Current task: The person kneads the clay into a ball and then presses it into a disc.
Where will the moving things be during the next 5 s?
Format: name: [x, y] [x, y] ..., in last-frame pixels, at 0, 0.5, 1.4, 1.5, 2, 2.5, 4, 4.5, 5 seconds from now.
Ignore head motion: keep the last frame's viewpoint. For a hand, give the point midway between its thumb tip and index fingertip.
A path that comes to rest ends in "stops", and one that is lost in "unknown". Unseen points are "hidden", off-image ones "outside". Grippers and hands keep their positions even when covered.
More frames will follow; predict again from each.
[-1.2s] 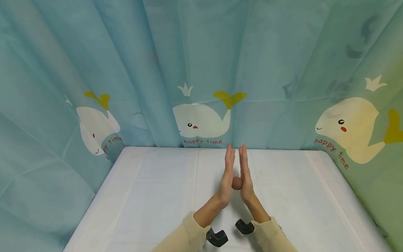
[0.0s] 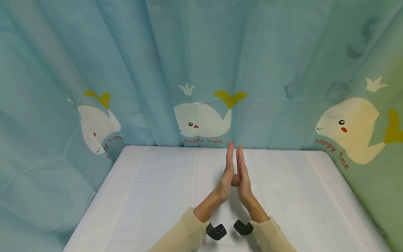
left hand: [229, 150] [227, 153] [220, 144] [222, 147] [222, 147] [226, 148] [228, 154] [228, 152] [226, 151]
right hand: [241, 154] [243, 152] [234, 159] [238, 157] [238, 157] [240, 155] [242, 150] [242, 151] [239, 157]

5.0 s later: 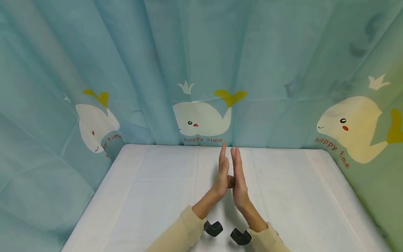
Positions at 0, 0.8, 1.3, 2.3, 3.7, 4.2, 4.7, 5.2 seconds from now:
right hand: [239, 157] [243, 153] [243, 154] [237, 157] [241, 153] [245, 150] [241, 152] [237, 154]

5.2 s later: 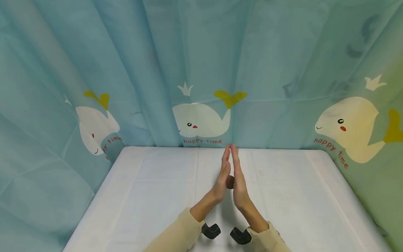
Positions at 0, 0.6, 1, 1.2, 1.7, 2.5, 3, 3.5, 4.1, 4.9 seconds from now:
right hand: [237, 154] [242, 149] [236, 158] [244, 148] [238, 150] [234, 160] [233, 161] [239, 153] [238, 151] [237, 158]

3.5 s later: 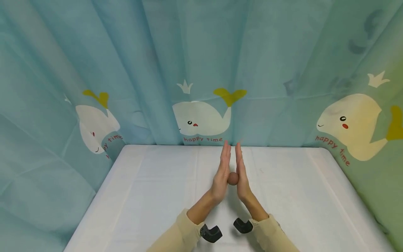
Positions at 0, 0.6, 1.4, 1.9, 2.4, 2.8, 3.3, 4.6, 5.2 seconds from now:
right hand: [239, 151] [238, 150] [237, 156] [236, 158] [234, 159] [238, 154] [240, 151] [234, 157] [236, 157]

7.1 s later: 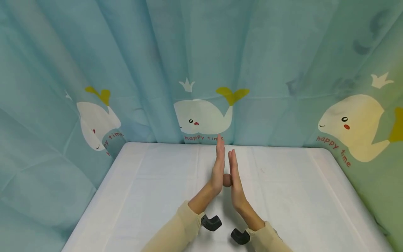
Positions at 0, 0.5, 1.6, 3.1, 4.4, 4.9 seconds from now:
brown clay ball: [227, 180] [234, 177] [236, 179] [229, 179] stops
left hand: [220, 143] [224, 145] [231, 152] [225, 145] [227, 151] [228, 148]
right hand: [235, 158] [244, 150] [246, 147] [237, 156] [239, 150] [238, 155]

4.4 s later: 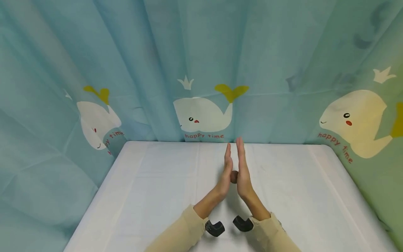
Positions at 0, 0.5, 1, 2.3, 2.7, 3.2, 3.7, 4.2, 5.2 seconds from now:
right hand: [239, 148] [238, 153] [239, 155] [246, 150] [244, 157] [243, 153] [246, 149] [248, 142] [240, 153]

